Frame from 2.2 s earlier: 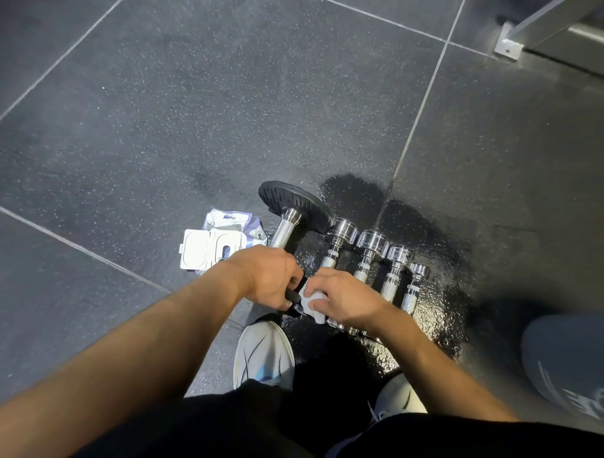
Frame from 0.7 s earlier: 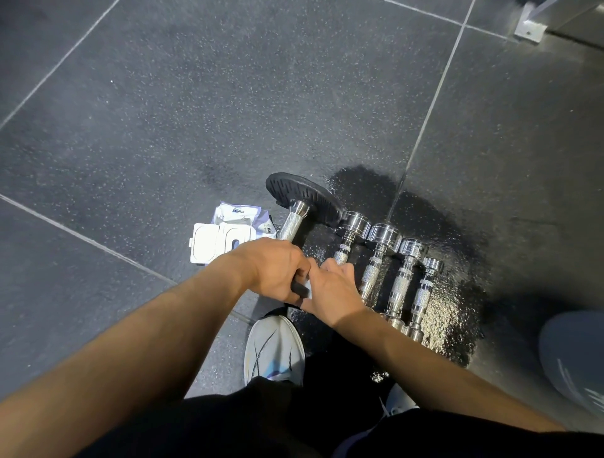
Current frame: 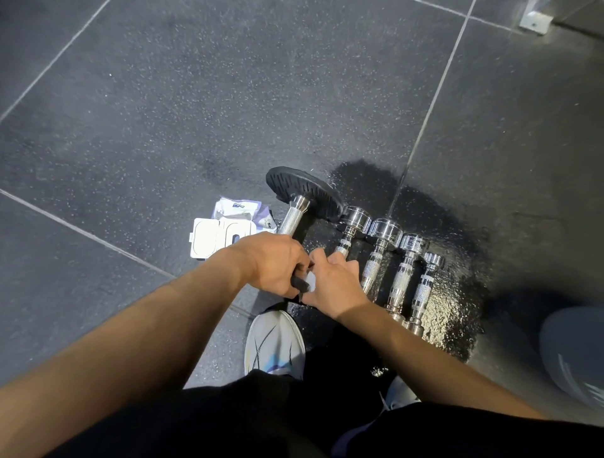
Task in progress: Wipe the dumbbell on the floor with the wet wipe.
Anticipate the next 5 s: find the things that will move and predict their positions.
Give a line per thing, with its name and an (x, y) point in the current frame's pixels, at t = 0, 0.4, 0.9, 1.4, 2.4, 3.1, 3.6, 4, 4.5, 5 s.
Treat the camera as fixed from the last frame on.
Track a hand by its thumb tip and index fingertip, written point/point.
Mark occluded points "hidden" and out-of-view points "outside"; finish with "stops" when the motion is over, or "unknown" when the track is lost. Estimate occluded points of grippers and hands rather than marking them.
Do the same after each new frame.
white wet wipe: (311, 280) (307, 280) (335, 286) (335, 301) (340, 285) (324, 325) (328, 292) (330, 298) (324, 279) (330, 251)
right hand: (298, 293)/(311, 263) (289, 290)/(304, 268) (324, 293)/(326, 277) (324, 311)/(332, 284) (333, 296)/(338, 280) (328, 314)/(326, 307) (334, 273)/(330, 272) (351, 287)/(337, 274) (340, 278)/(322, 279) (342, 259)/(329, 254)

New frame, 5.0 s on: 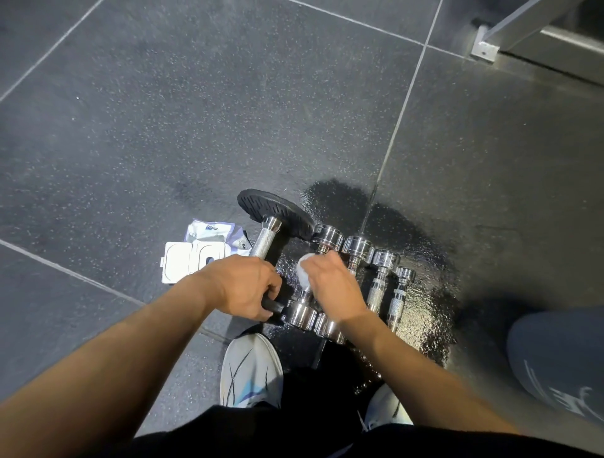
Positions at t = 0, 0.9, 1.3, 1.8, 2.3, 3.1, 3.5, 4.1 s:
white wet wipe: (305, 270) (358, 235) (351, 258) (341, 250) (346, 245) (366, 258) (356, 261) (350, 280)
right hand: (316, 278)/(304, 273) (369, 248)/(361, 250) (344, 281)/(340, 282) (344, 263)/(343, 243) (347, 251)/(350, 234) (374, 269)/(375, 251) (359, 282)/(357, 261) (353, 292)/(349, 272)

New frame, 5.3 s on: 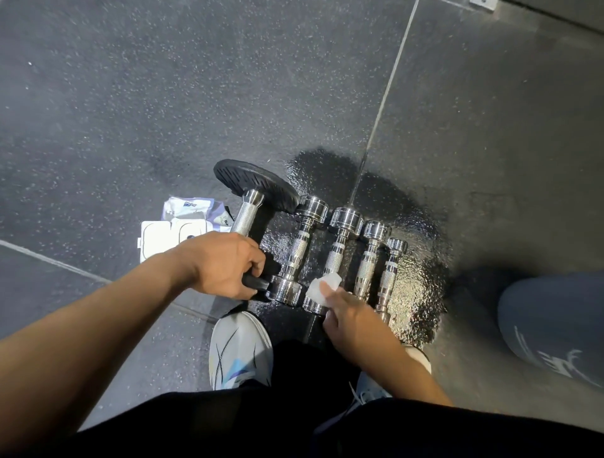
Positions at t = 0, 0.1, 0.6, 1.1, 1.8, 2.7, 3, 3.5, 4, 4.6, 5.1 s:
white wet wipe: (324, 289) (318, 302) (314, 303) (318, 320) (322, 297) (331, 309) (323, 322) (327, 322) (328, 322) (310, 306) (303, 300)
right hand: (328, 312)/(320, 289) (323, 336)/(320, 293) (297, 340)/(303, 291) (317, 356)/(302, 325) (321, 324)/(316, 298) (323, 317)/(330, 285) (317, 322)/(334, 279) (345, 327)/(347, 302) (343, 315)/(347, 298) (306, 317)/(324, 291) (309, 320)/(312, 291)

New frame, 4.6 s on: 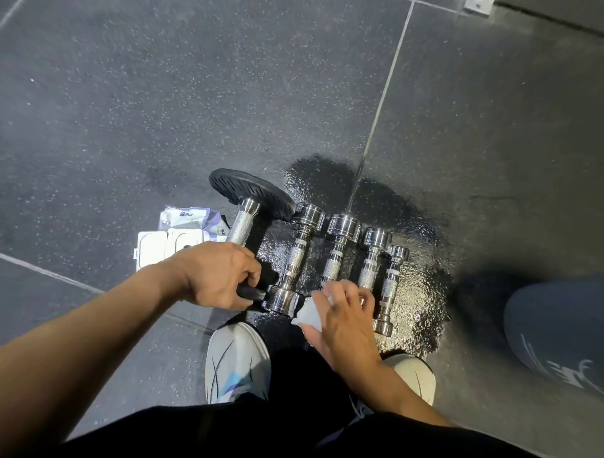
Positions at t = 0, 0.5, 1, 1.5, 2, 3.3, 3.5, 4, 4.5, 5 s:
white wet wipe: (308, 315) (301, 309) (299, 310) (323, 315) (316, 316) (332, 318) (328, 333) (315, 304) (294, 312) (330, 314)
right hand: (304, 328)/(322, 300) (307, 330)/(310, 300) (301, 317)/(310, 297) (327, 338)/(337, 302) (319, 332)/(320, 296) (337, 326)/(331, 294) (344, 327)/(339, 287) (313, 337)/(321, 293) (301, 314)/(298, 281) (330, 338)/(341, 293)

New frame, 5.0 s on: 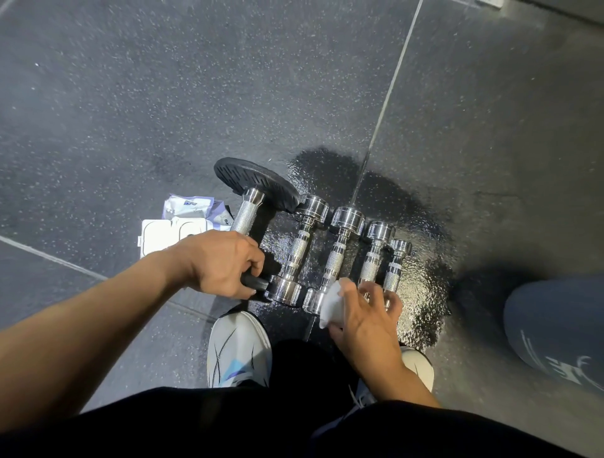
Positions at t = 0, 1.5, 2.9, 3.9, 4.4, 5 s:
white wet wipe: (331, 306) (317, 296) (325, 267) (365, 274) (399, 196) (410, 214)
left hand: (255, 286)/(250, 273) (257, 291)/(251, 279) (263, 290)/(256, 272) (292, 259)/(286, 234) (394, 193)/(386, 183) (412, 189)/(403, 188)
right hand: (331, 329)/(344, 285) (321, 319)/(301, 288) (354, 281)/(319, 261) (388, 282)/(351, 271) (410, 189)/(416, 182) (431, 210)/(417, 209)

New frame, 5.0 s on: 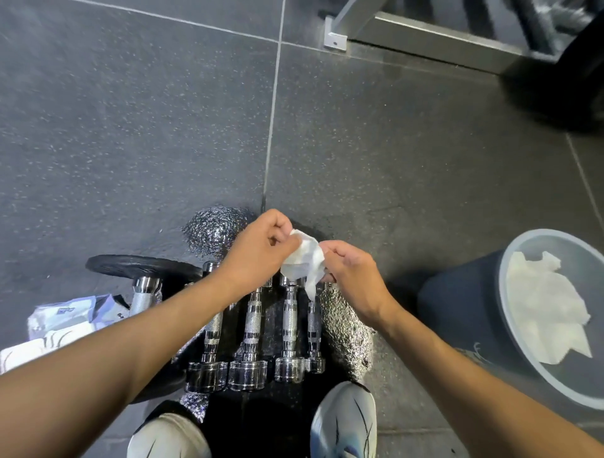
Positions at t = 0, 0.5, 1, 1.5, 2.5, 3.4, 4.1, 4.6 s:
white wet wipe: (304, 262) (285, 268) (293, 250) (314, 263) (286, 304) (292, 300) (289, 348) (298, 365)
left hand: (299, 238)/(290, 239) (304, 234)/(298, 235) (301, 218)/(279, 231) (313, 247)/(301, 237) (266, 299)/(254, 296) (283, 314)/(288, 308) (279, 339)/(283, 346) (283, 345)/(288, 347)
right hand: (322, 252)/(310, 254) (292, 266)/(283, 252) (283, 261)/(300, 246) (341, 252)/(328, 247) (298, 278)/(295, 263) (297, 306)/(292, 297) (298, 346)/(292, 347) (301, 385)/(292, 370)

